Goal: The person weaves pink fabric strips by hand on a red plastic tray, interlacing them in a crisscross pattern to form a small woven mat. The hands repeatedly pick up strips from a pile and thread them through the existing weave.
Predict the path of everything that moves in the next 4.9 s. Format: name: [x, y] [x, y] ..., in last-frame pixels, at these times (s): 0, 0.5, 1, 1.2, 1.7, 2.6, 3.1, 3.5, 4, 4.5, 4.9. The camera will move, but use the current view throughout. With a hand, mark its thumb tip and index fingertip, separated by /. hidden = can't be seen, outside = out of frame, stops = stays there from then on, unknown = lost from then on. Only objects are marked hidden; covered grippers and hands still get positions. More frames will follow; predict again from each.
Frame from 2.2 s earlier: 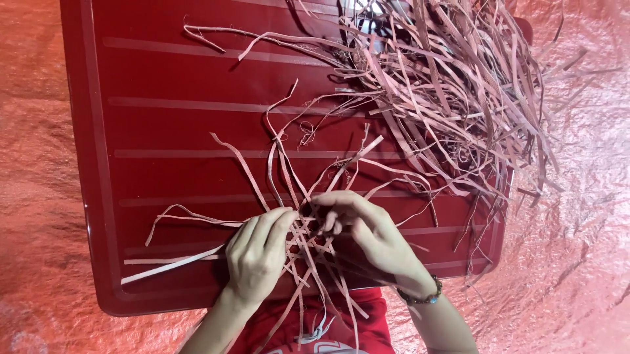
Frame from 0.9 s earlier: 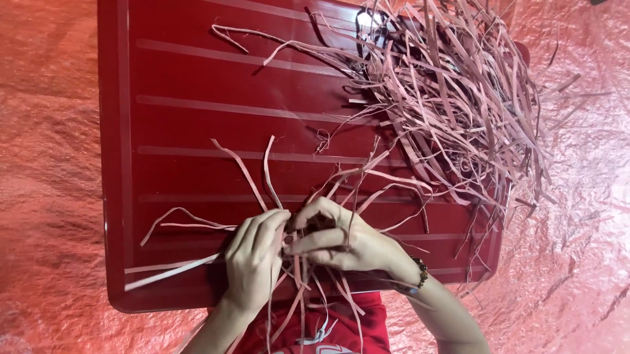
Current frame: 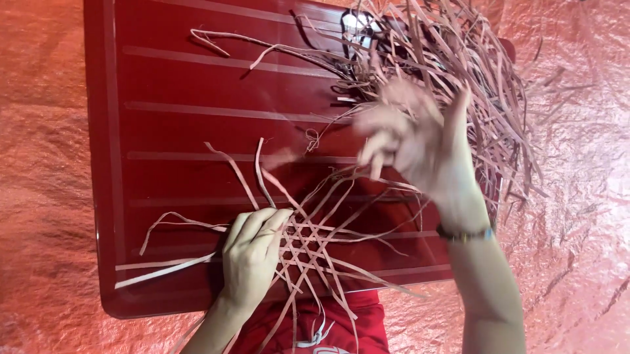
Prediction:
pink woven strip mat: [300, 246] [306, 246] [304, 247] [302, 249] [301, 249] [302, 250] [299, 240] [302, 236] [298, 234] [301, 230] [309, 231]
frayed pink strip with tangled threads: [325, 128] [325, 128] [314, 113] [306, 119] [315, 109] stops
left hand: [285, 221]/[287, 209] [287, 221]/[292, 209] [286, 222]/[291, 212] [286, 223]/[289, 213] [285, 223]/[289, 210] [291, 220]/[283, 206] [291, 211]/[285, 199] [290, 199]/[282, 201] [287, 195]/[279, 203] [316, 245]/[286, 201] [319, 234]/[299, 202]
right hand: [465, 96]/[381, 100] [383, 184]/[385, 165] [346, 121]/[362, 120] [338, 127]/[354, 130] [356, 124]/[349, 109] [329, 223]/[315, 210] [322, 207]/[313, 208] [317, 208]/[314, 208] [318, 208]/[312, 207] [325, 207]/[315, 198] [327, 212]/[318, 202]

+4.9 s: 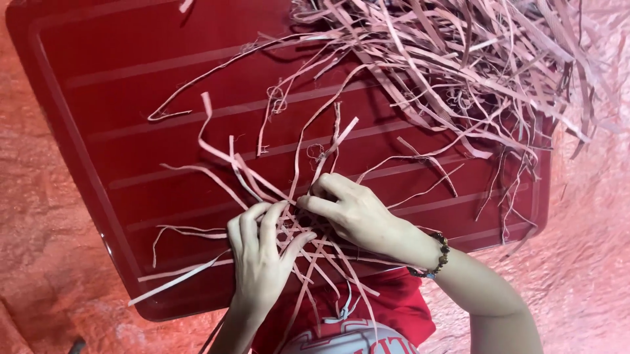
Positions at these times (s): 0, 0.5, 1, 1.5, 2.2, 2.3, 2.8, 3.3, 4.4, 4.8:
pink woven strip mat: [298, 233] [305, 232] [303, 234] [298, 240] [288, 244] [288, 243] [289, 247] [289, 252] [295, 256] [300, 258]
left hand: [312, 231]/[282, 204] [314, 230]/[285, 203] [312, 231]/[285, 206] [275, 232]/[255, 210] [278, 210]/[275, 209] [276, 207]/[274, 207] [273, 207]/[266, 214] [272, 214]/[266, 210] [285, 210]/[292, 192] [299, 210]/[310, 193]
right hand: [316, 207]/[302, 200] [315, 205]/[311, 205] [312, 211]/[307, 207] [312, 213]/[307, 207] [310, 208]/[307, 207] [311, 208]/[309, 208] [307, 216]/[303, 214] [308, 218]/[302, 221] [300, 224]/[299, 222] [304, 224]/[300, 221]

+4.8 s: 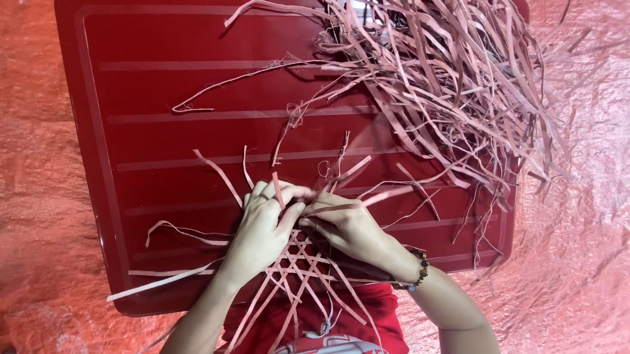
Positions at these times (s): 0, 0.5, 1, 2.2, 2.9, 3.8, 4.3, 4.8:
pink woven strip mat: [296, 252] [294, 249] [294, 249] [287, 240] [291, 241] [285, 237] [283, 231] [287, 231]
left hand: [300, 207]/[312, 194] [302, 214]/[295, 214] [312, 250]/[317, 241] [281, 228]/[279, 208] [276, 220]/[286, 207] [276, 207]/[275, 212] [273, 202]/[272, 204] [273, 198]/[272, 202]
right hand: [304, 220]/[300, 217] [304, 223]/[305, 216] [298, 215]/[305, 213] [301, 215]/[302, 208] [305, 215]/[309, 209] [294, 212]/[293, 203] [299, 212]/[305, 207] [305, 213]/[306, 217]

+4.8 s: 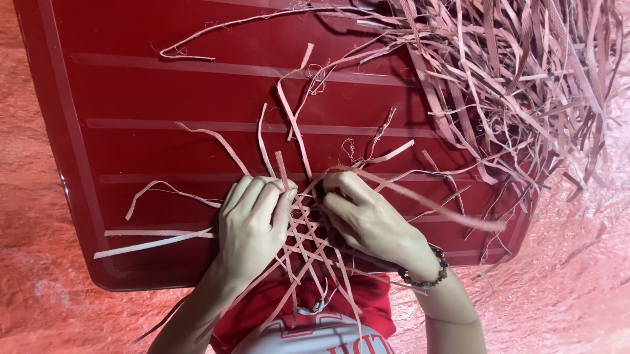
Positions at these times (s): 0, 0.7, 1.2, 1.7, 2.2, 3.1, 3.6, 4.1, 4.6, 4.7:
pink woven strip mat: [304, 226] [298, 229] [298, 227] [293, 229] [296, 231] [290, 236] [308, 340] [322, 248] [325, 235] [326, 233]
left hand: [291, 187]/[290, 192] [291, 188]/[288, 191] [295, 183]/[286, 194] [274, 210]/[279, 196] [288, 206]/[284, 198] [282, 246]/[267, 207] [257, 307]/[239, 295] [305, 283]/[286, 246] [299, 214]/[304, 193] [298, 210]/[309, 184]
right hand: [326, 207]/[327, 211] [327, 213]/[330, 211] [326, 209]/[327, 210] [321, 205]/[326, 201] [320, 207]/[325, 203] [325, 213]/[326, 202] [316, 298]/[345, 283] [308, 202]/[314, 202] [318, 192]/[313, 191] [317, 201]/[323, 196]

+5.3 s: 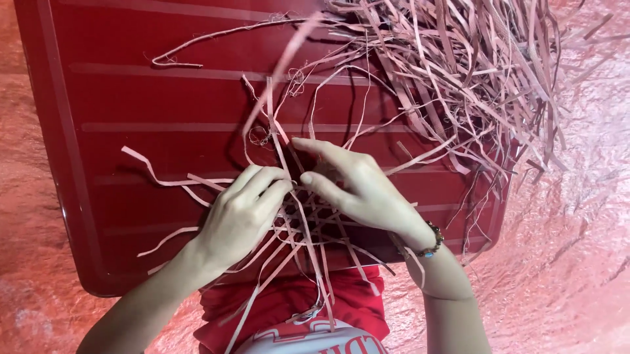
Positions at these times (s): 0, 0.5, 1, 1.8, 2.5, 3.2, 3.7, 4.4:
pink woven strip mat: [303, 214] [296, 212] [304, 211] [301, 218] [301, 220] [315, 217] [312, 210] [318, 209]
left hand: [280, 188]/[289, 184] [280, 178]/[287, 168] [294, 191]/[295, 176] [294, 182]/[296, 184] [290, 187]/[298, 187] [310, 199]/[294, 173] [307, 189]/[293, 158] [314, 186]/[296, 163]
right hand: [305, 178]/[293, 141] [304, 220]/[291, 208] [335, 195]/[315, 169] [352, 216]/[352, 215] [351, 215]/[329, 173] [358, 205]/[348, 184] [381, 242]/[376, 168] [355, 185]/[350, 178]

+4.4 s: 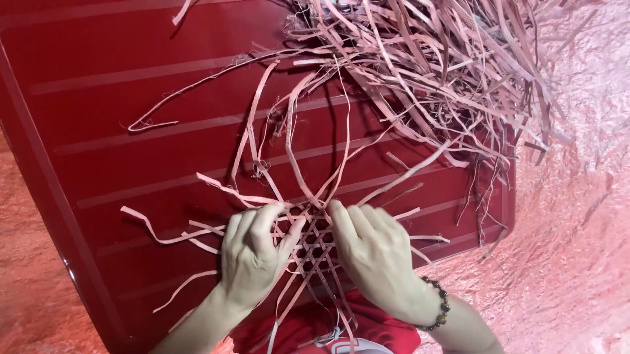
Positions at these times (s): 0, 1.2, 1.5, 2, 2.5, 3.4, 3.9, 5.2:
pink woven strip mat: [310, 244] [307, 242] [306, 244] [306, 246] [307, 249] [302, 249] [289, 248] [292, 248]
left hand: [304, 218]/[278, 204] [287, 211]/[305, 199] [286, 212]/[303, 204] [282, 222]/[303, 204] [279, 219]/[307, 206] [283, 216]/[286, 200] [264, 231]/[270, 216] [279, 236]/[279, 222]
right hand: [342, 212]/[337, 206] [343, 225]/[337, 215] [342, 224]/[333, 210] [338, 237]/[337, 219] [333, 213]/[323, 203] [301, 214]/[301, 203] [303, 208]/[304, 205] [305, 208]/[304, 205]

